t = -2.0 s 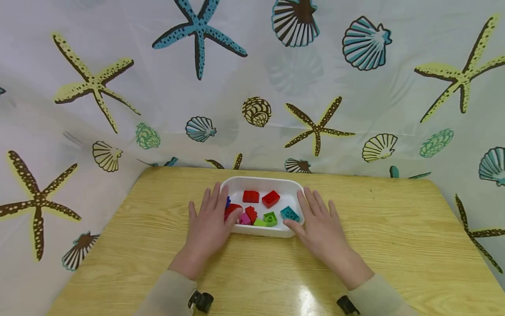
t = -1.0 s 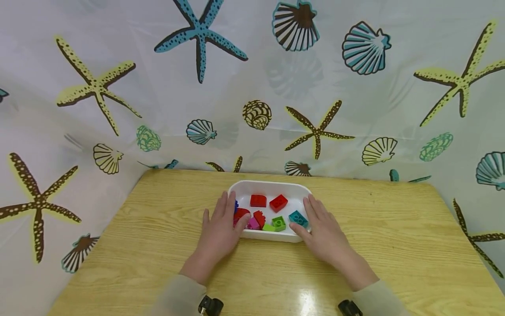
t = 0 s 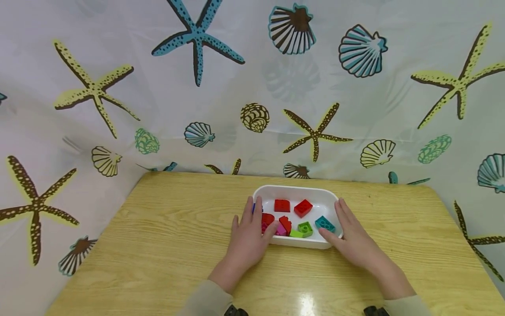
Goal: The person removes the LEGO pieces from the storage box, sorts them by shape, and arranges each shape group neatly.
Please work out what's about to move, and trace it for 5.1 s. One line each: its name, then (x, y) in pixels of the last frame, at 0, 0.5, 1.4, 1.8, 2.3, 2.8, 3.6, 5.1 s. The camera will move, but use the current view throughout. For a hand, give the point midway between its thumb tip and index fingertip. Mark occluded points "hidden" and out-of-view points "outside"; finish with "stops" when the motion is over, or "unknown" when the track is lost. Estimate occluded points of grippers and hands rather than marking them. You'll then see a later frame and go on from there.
white plastic storage box: (294, 216) (306, 217) (316, 217) (318, 217) (318, 218) (318, 218) (324, 219) (325, 219)
blue square LEGO brick: (258, 210) (266, 210) (279, 212) (281, 213) (281, 212) (283, 212) (293, 209) (260, 204)
pink square LEGO brick: (280, 230) (293, 231) (304, 230) (307, 231) stops

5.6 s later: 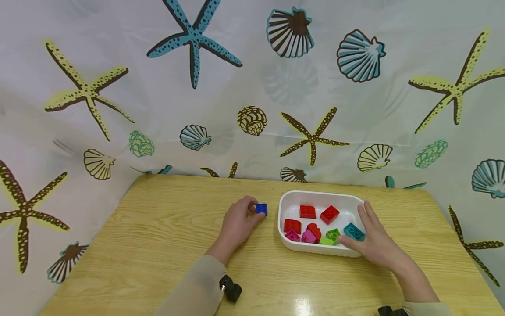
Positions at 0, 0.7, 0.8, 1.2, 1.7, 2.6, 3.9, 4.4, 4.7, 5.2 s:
blue square LEGO brick: (261, 210) (265, 225) (266, 228) (266, 234) (268, 239) stops
left hand: (248, 204) (251, 218) (252, 221) (252, 225) (251, 226) (274, 213) (286, 213) (287, 208) (288, 211) (285, 219)

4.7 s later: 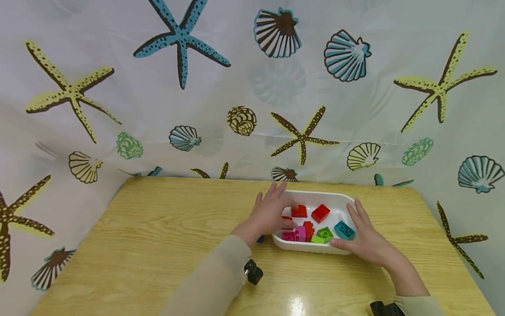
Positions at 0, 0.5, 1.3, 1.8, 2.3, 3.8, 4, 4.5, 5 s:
magenta square LEGO brick: (289, 235) (289, 236) (293, 232) (294, 229) (293, 225) (298, 210) (297, 209) stops
left hand: (279, 211) (277, 219) (281, 217) (280, 223) (280, 222) (280, 207) (279, 207) (278, 205) (279, 202)

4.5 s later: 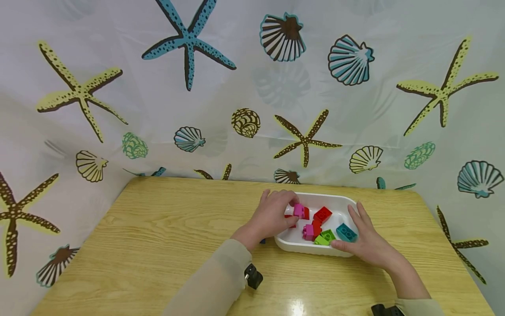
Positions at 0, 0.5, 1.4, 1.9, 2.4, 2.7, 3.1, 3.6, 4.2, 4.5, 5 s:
magenta square LEGO brick: (299, 210) (298, 207) (289, 201) (267, 201) (244, 215) (241, 225) (242, 232) stops
left hand: (281, 207) (282, 203) (272, 198) (252, 199) (232, 211) (229, 219) (230, 225) (230, 227) (230, 227) (230, 226) (239, 215)

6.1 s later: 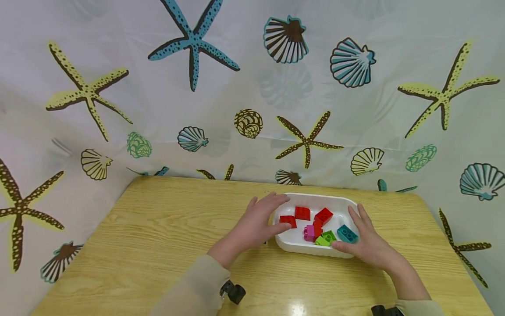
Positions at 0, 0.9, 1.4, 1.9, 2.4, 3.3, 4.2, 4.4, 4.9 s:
left hand: (273, 207) (286, 210) (292, 213) (291, 217) (292, 220) (292, 221) stops

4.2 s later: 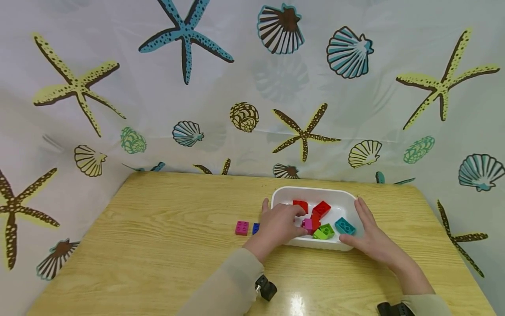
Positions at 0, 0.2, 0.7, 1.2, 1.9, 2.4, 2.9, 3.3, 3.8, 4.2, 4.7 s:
pink square LEGO brick: (307, 225) (307, 224) (307, 224) (308, 225) (307, 221) (305, 214) (288, 207) (269, 206) (242, 208) (227, 212) (225, 221)
left hand: (288, 217) (287, 217) (287, 218) (288, 218) (287, 216) (287, 209) (274, 204) (257, 203) (233, 204) (220, 208) (218, 215)

